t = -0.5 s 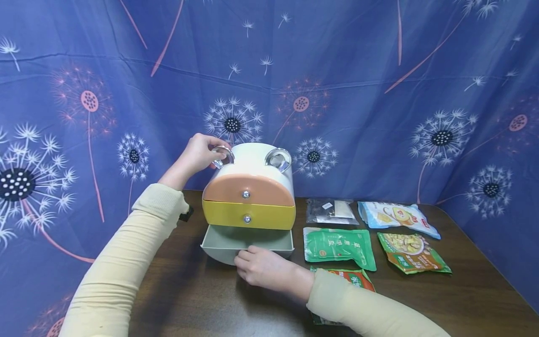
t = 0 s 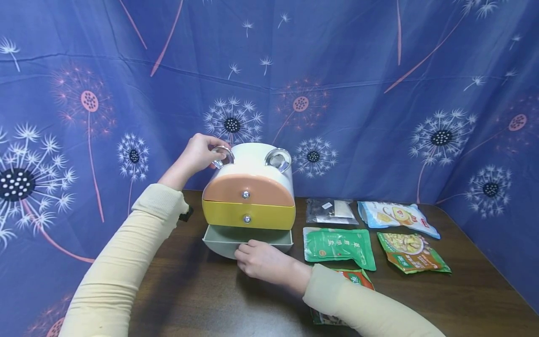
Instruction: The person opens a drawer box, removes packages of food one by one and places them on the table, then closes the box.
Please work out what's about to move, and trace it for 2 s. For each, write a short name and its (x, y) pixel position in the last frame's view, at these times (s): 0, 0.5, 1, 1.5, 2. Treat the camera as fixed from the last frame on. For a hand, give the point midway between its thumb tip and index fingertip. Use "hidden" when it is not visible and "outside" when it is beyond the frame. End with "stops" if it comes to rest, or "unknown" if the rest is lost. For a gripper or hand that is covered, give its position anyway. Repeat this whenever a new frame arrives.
pale green drawer: (247, 244) (248, 239) (248, 236) stops
right hand: (246, 262) (247, 253) (248, 248) (249, 244) (249, 242)

